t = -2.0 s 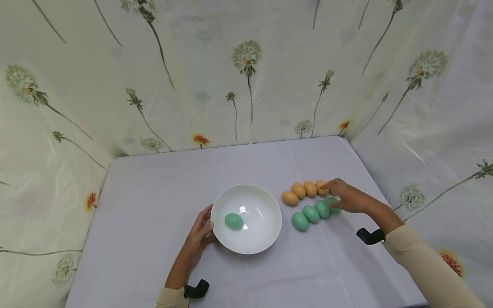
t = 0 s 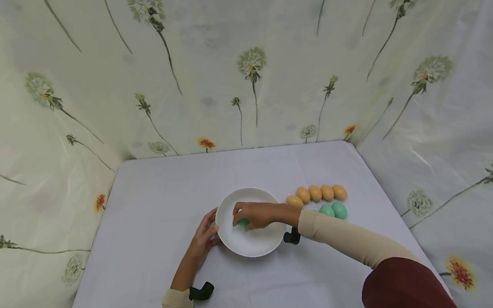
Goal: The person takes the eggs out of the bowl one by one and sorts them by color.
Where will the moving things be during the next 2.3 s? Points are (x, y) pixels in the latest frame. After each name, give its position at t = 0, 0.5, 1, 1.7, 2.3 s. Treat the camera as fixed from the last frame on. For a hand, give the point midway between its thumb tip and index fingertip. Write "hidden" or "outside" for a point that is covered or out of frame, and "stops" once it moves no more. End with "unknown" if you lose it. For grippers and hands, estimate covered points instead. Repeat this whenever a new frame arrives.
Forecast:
green egg: (242, 223) (287, 196) (343, 194) (351, 206) (348, 209)
right hand: (250, 226) (289, 198) (342, 193) (349, 204) (347, 208)

